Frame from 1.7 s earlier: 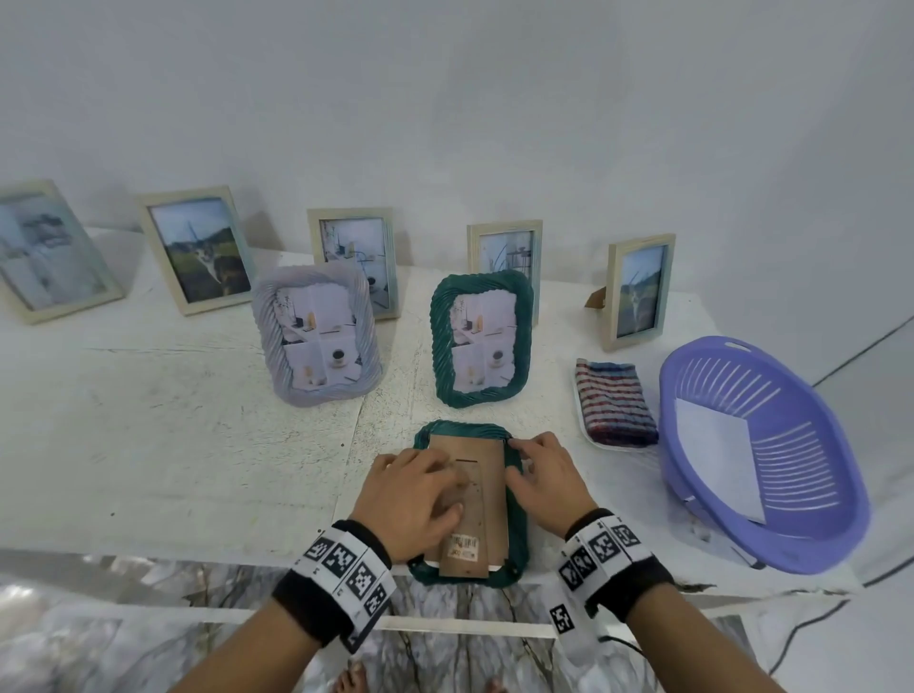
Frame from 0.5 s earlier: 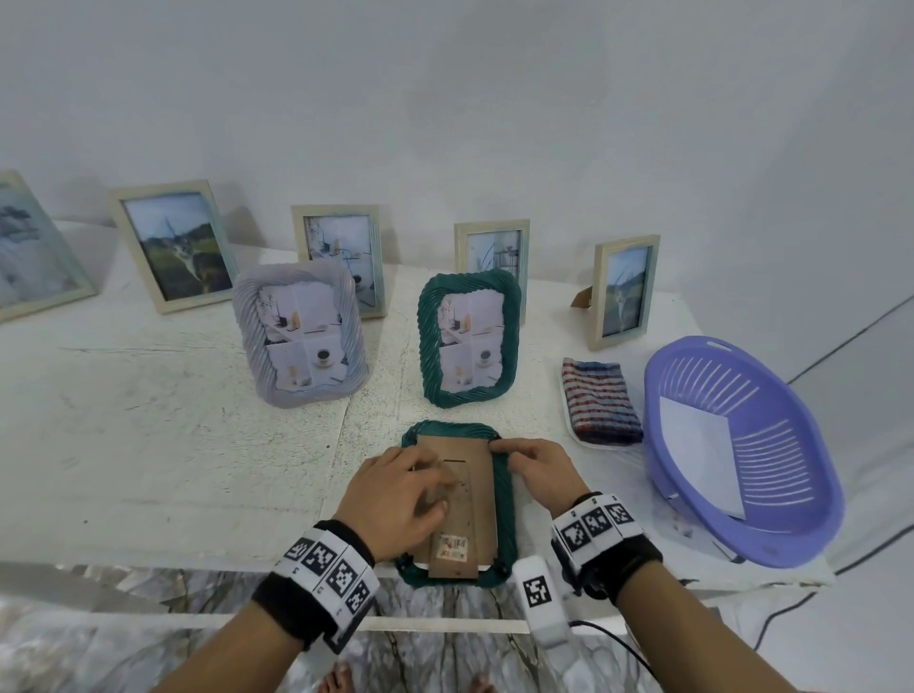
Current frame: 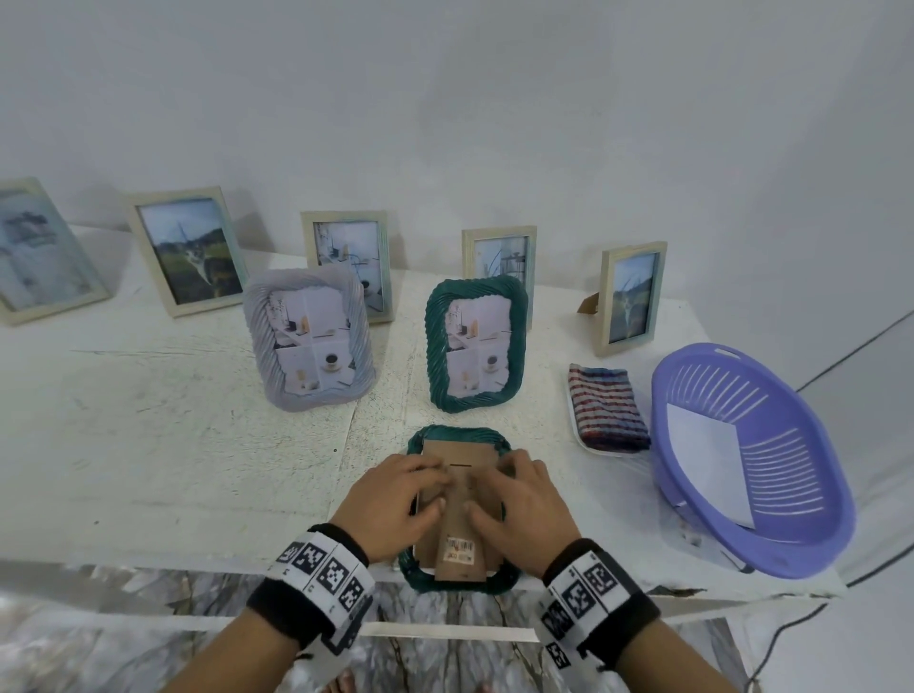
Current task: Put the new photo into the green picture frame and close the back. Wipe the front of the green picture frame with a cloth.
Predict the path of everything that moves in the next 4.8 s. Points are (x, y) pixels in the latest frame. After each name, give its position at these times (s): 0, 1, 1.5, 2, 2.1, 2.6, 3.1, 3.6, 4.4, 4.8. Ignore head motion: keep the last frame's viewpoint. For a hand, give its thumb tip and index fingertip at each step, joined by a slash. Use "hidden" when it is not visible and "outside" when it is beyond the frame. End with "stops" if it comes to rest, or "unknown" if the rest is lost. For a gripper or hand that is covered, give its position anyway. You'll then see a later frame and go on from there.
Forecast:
striped cloth: (608, 409) (608, 409) (608, 409) (608, 409) (608, 409) (597, 380) (566, 384) (453, 479) (473, 465) (477, 473)
left hand: (444, 498)/(456, 478) (417, 464)/(423, 438) (433, 429)/(432, 404) (409, 497)/(422, 457) (412, 509)/(424, 457) (422, 506)/(425, 459) (416, 502)/(427, 461) stops
right hand: (468, 502)/(471, 472) (463, 514)/(467, 482) (425, 514)/(456, 462) (507, 502)/(507, 486) (506, 503)/(514, 493) (581, 404)/(597, 386) (570, 396)/(570, 377) (466, 503)/(452, 480) (482, 485)/(474, 460) (486, 485)/(484, 467)

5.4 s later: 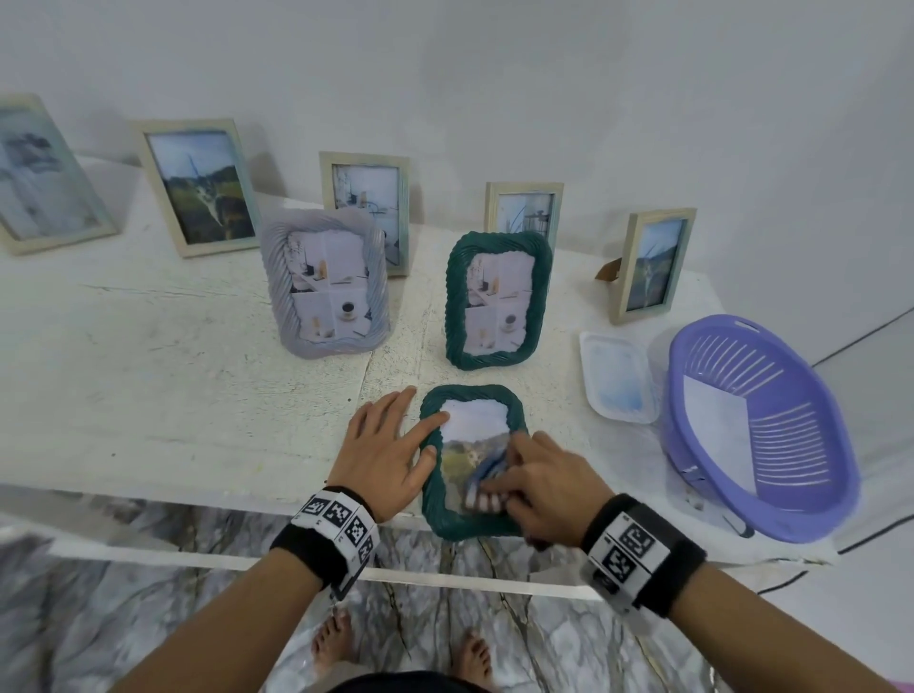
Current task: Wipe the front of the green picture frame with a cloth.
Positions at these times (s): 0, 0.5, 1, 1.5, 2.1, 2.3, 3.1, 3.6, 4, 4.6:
green woven picture frame with cat photo: (474, 462) (476, 462) (478, 462) (475, 462) (477, 464) (476, 462) (480, 461) (481, 461) (482, 462) (473, 441)
striped cloth: (488, 481) (485, 436) (469, 430) (500, 451) (493, 427) (468, 440) (527, 452) (601, 366) (616, 384) (616, 384)
left hand: (429, 448)/(441, 414) (429, 449)/(441, 415) (430, 449)/(440, 414) (428, 450)/(441, 414) (428, 449)/(440, 415) (429, 451)/(439, 416) (432, 449)/(441, 415) (433, 450)/(443, 414) (466, 443)/(446, 401) (513, 404)/(485, 385)
right hand: (499, 490)/(476, 476) (491, 453)/(480, 437) (480, 445)/(464, 425) (510, 472)/(498, 457) (499, 441)/(491, 417) (478, 460)/(466, 436) (535, 458)/(522, 447) (587, 386)/(609, 362) (519, 424)/(528, 426) (483, 437)/(480, 403)

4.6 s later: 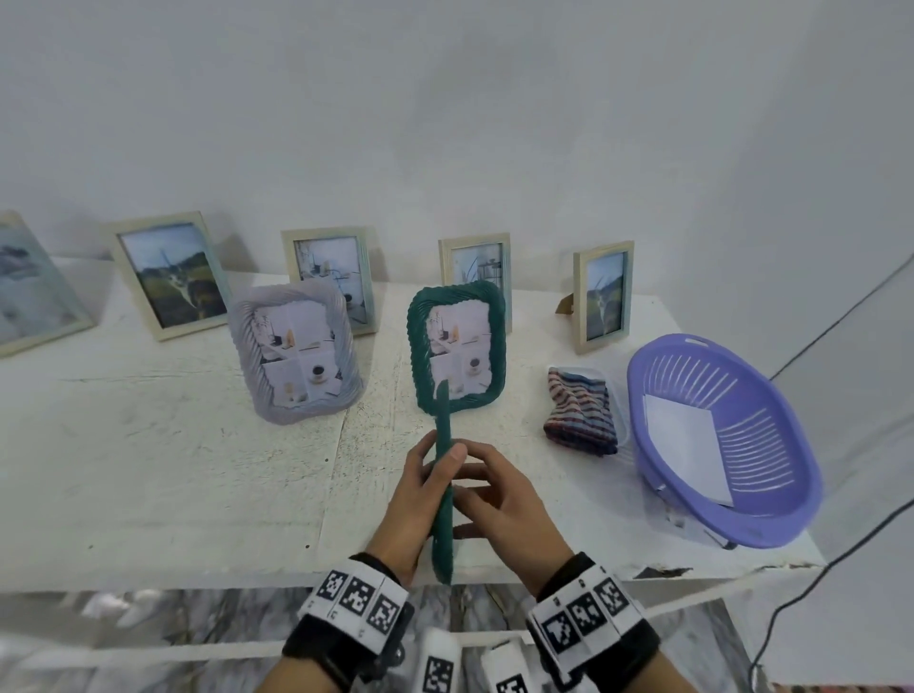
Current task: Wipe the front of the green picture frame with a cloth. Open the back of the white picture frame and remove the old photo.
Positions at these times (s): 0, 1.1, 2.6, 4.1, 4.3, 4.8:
green woven picture frame with cat photo: (443, 486) hidden hidden (104, 382) stops

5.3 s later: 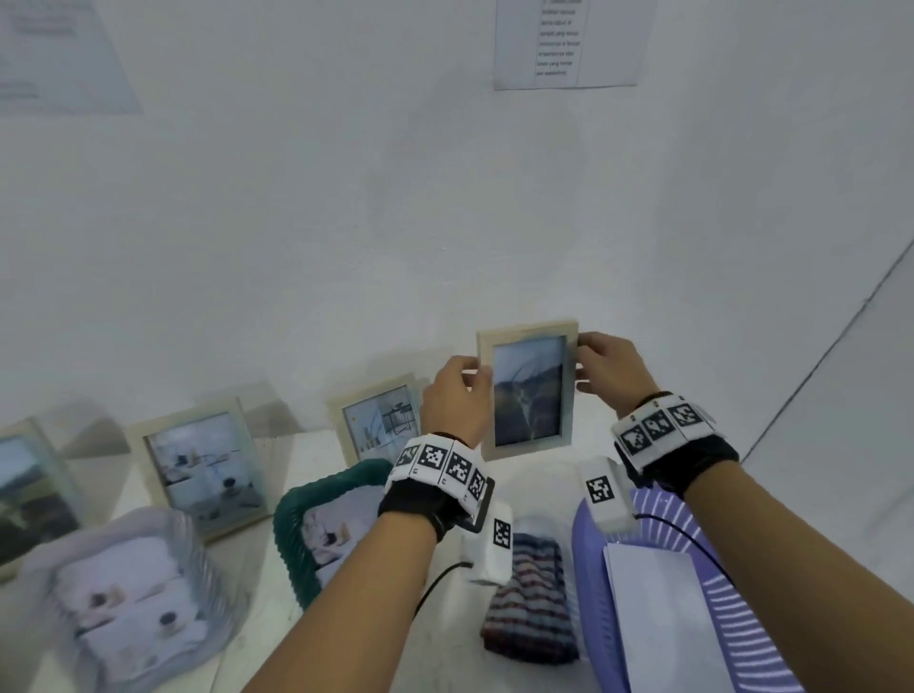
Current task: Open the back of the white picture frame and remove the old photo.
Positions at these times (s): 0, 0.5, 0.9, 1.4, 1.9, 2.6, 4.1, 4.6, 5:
white wooden picture frame: (528, 389) (371, 658) outside outside outside outside outside outside outside
left hand: (484, 363)/(477, 362) (287, 583)/(304, 579) outside outside outside outside outside outside outside
right hand: (575, 351)/(560, 355) (433, 592)/(426, 546) outside outside outside outside outside outside/(366, 654) (356, 667)/(374, 663)

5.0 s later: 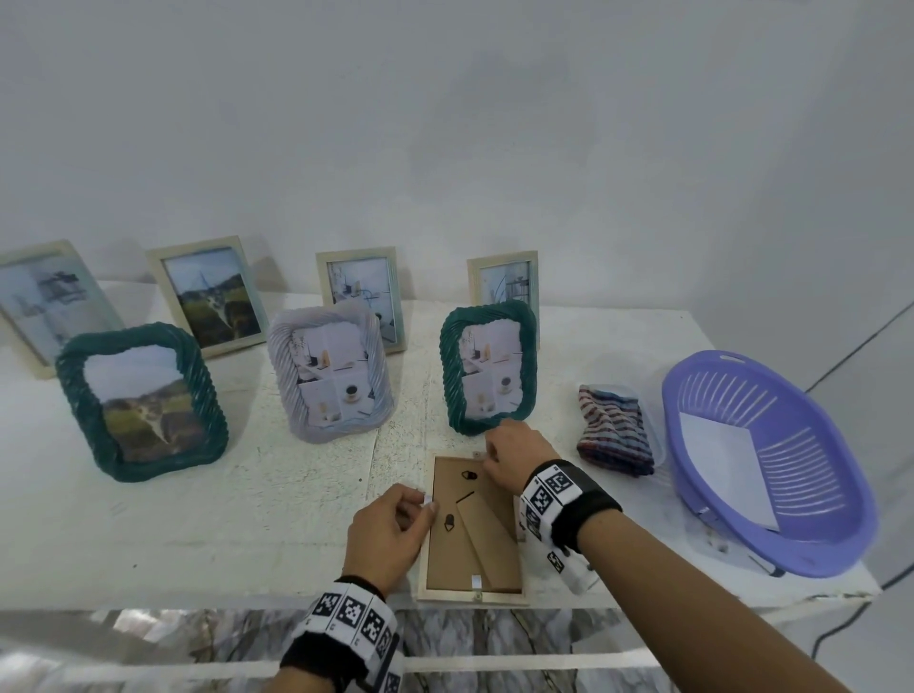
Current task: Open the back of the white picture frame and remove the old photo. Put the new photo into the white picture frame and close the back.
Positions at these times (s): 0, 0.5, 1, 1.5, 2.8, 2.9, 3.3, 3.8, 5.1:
brown backing board with stand: (474, 523) (471, 523) (472, 523) (471, 524) (585, 537) stops
old cat photo print: hidden hidden hidden hidden (470, 528) (470, 529) (467, 528) (472, 512) (673, 614)
left hand: (435, 502)/(426, 508) (434, 508)/(425, 497) (432, 511)/(426, 498) (426, 518)/(428, 499) (427, 519)/(430, 501) (426, 520)/(430, 501) (427, 518)/(429, 501) (438, 497)/(439, 484) (663, 503)/(673, 456)
right hand: (486, 448)/(495, 451) (472, 575)/(487, 570) (478, 622)/(478, 604) (467, 559)/(496, 529) (446, 582)/(474, 475) (444, 588)/(472, 475) (443, 582)/(474, 471) (443, 563)/(478, 456) (718, 626)/(714, 604)

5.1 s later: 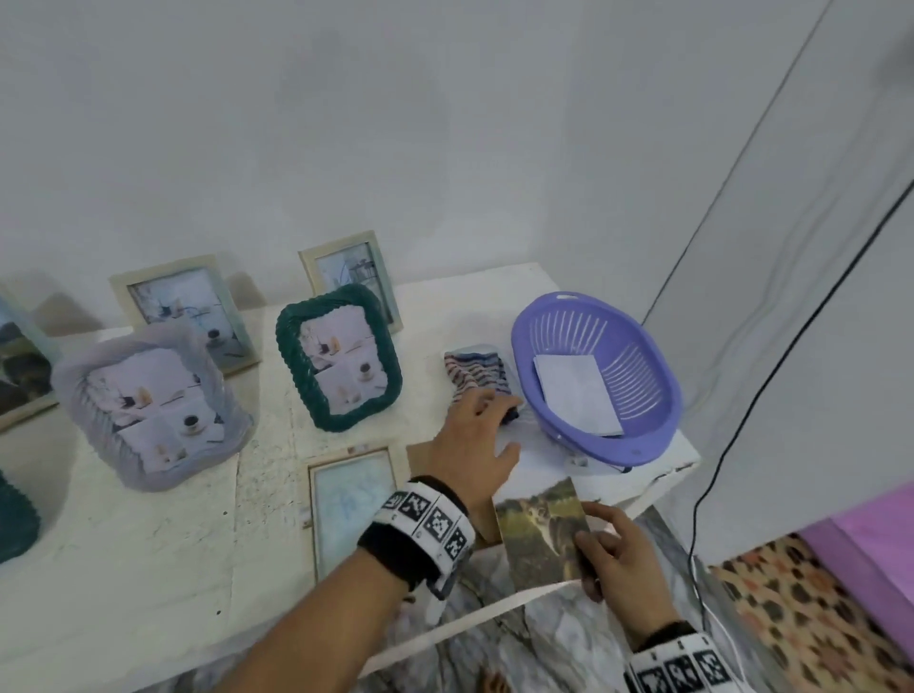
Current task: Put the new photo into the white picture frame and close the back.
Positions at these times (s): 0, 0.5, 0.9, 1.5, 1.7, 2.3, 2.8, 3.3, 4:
old cat photo print: (543, 534) (589, 471) (582, 462) (586, 468) stops
new photo print with white back: (577, 394) (577, 394) (577, 394) (577, 394) (579, 400) (566, 304) (395, 460) (349, 492) (351, 525)
left hand: (517, 441)/(520, 396) (566, 406)/(557, 384) (565, 429)/(558, 406) (557, 442)/(557, 410) (551, 443)/(556, 411) (510, 396)/(510, 370) (339, 476)/(351, 460) (307, 517)/(312, 512) (316, 543)/(319, 505)
right hand: (581, 531)/(576, 514) (621, 508)/(628, 503) (618, 465)/(634, 456) (584, 341)/(590, 327) (568, 390)/(567, 361) (574, 265)/(560, 253) (410, 389)/(403, 364) (383, 482)/(392, 468) (387, 500)/(368, 488)

